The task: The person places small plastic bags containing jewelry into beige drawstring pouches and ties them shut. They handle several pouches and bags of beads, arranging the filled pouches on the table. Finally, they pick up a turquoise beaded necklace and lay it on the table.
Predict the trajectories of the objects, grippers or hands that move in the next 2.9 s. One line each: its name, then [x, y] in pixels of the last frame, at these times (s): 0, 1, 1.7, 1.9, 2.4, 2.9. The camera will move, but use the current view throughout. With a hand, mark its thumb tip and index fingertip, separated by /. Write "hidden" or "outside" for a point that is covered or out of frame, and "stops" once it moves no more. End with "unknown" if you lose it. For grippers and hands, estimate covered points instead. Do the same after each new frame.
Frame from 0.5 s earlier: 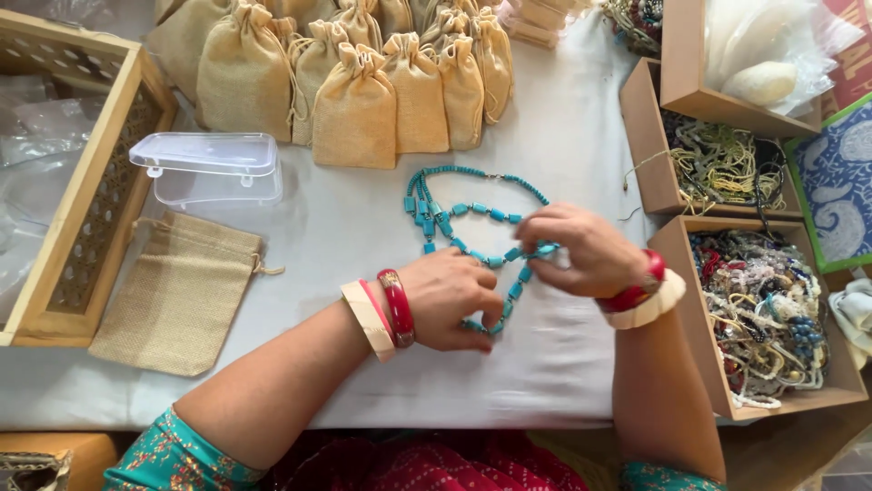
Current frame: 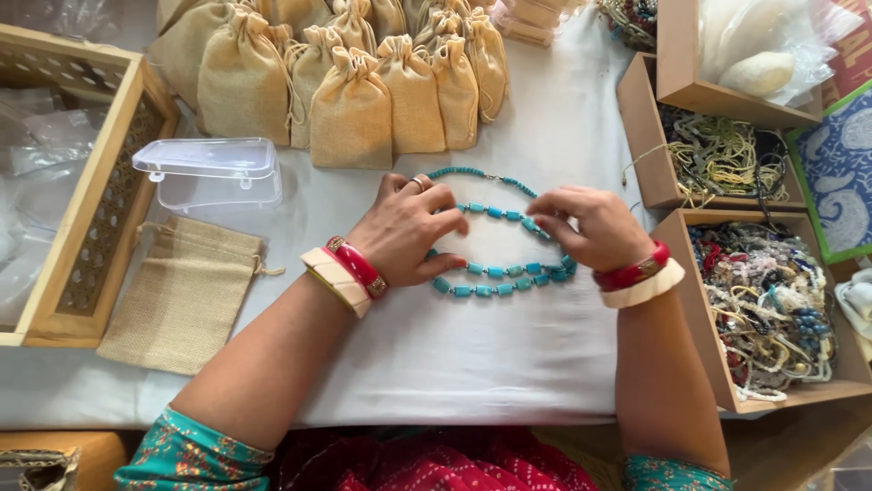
turquoise beaded necklace: [490, 245] [487, 243] [464, 243] [463, 250] [463, 248] [480, 250]
left hand: [459, 267]/[446, 244] [431, 189]/[410, 171] [454, 163]/[447, 153] [469, 172]/[463, 162] [469, 191]/[465, 167] [461, 178]/[475, 164]
right hand: [537, 231]/[526, 224] [533, 199]/[536, 183] [505, 195]/[495, 198] [494, 199]/[488, 178] [488, 204]/[501, 200] [523, 238]/[525, 219]

